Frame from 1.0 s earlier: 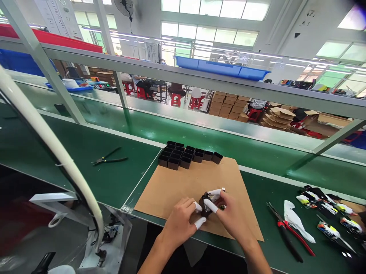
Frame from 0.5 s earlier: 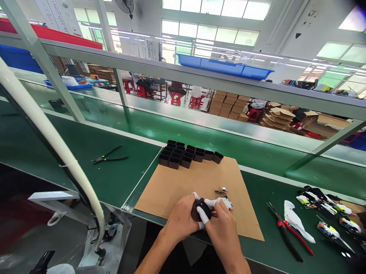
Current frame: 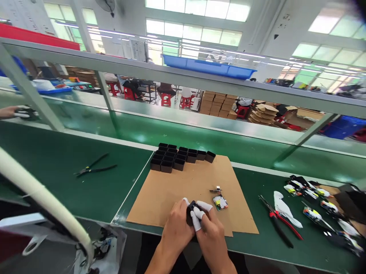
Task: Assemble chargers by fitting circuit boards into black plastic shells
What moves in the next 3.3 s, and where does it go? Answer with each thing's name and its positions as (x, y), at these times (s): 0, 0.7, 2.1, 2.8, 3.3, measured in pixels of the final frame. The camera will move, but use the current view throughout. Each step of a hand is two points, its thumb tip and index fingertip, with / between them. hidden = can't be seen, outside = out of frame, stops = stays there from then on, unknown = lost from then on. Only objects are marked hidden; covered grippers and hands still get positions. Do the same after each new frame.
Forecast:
assembled black charger: (192, 212) (207, 207) (220, 202) (199, 207) (194, 208)
left hand: (191, 214)/(192, 214) (181, 200)/(182, 190) (186, 204)/(186, 195) (188, 206)/(188, 198) (193, 213)/(195, 203)
right hand: (197, 217)/(190, 214) (206, 213)/(202, 202) (231, 202)/(222, 198) (201, 213)/(198, 204) (201, 216)/(195, 208)

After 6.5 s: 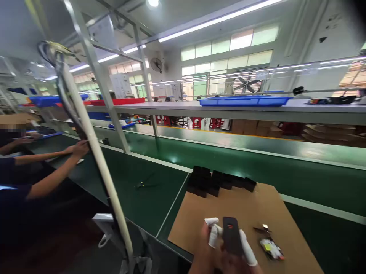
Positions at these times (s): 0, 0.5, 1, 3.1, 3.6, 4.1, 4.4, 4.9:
black plastic shell: (213, 189) (213, 189) (213, 189) (213, 189) (213, 189) (213, 189) (216, 186) (243, 230)
circuit board with black plug cover: (271, 248) (271, 248) (271, 248) (271, 248) (271, 248) (282, 246) (299, 245) (297, 245)

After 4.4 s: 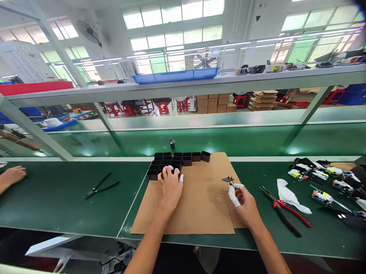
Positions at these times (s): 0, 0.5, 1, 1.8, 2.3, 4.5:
black plastic shell: (176, 168) (199, 197) (194, 218) (208, 250) (190, 256) outside
circuit board with black plug cover: (234, 192) (232, 193) (229, 207) (257, 246) (252, 248) hidden
left hand: (179, 175)/(181, 173) (204, 203)/(203, 204) (197, 229)/(185, 204) (209, 270)/(194, 223) (197, 245)/(176, 253) (181, 261)/outside
right hand: (229, 191)/(230, 190) (233, 193)/(228, 187) (219, 214)/(225, 195) (257, 241)/(247, 218) (252, 269)/(237, 219) unknown

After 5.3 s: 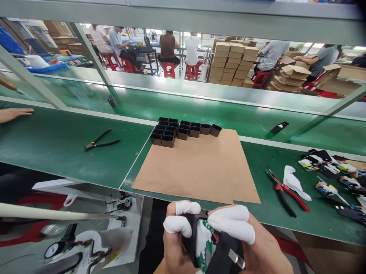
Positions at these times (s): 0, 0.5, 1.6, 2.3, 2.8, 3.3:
black plastic shell: (192, 237) hidden (203, 230) (203, 233) (210, 227) (209, 231)
circuit board with black plug cover: (207, 244) (208, 225) (209, 228) (224, 231) (250, 229) (243, 232)
right hand: (204, 270)/(215, 228) (195, 241)/(209, 208) (216, 224)/(216, 208) (224, 239)/(233, 206) (269, 265)/(265, 184) (259, 261)/(256, 188)

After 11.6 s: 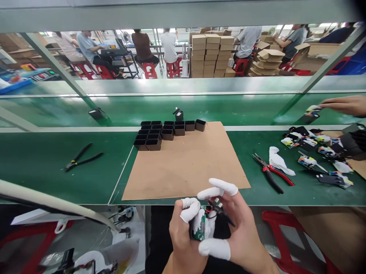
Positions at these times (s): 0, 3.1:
circuit board with black plug cover: (205, 223) (217, 174)
right hand: (196, 241)/(212, 184) (283, 175)/(284, 171)

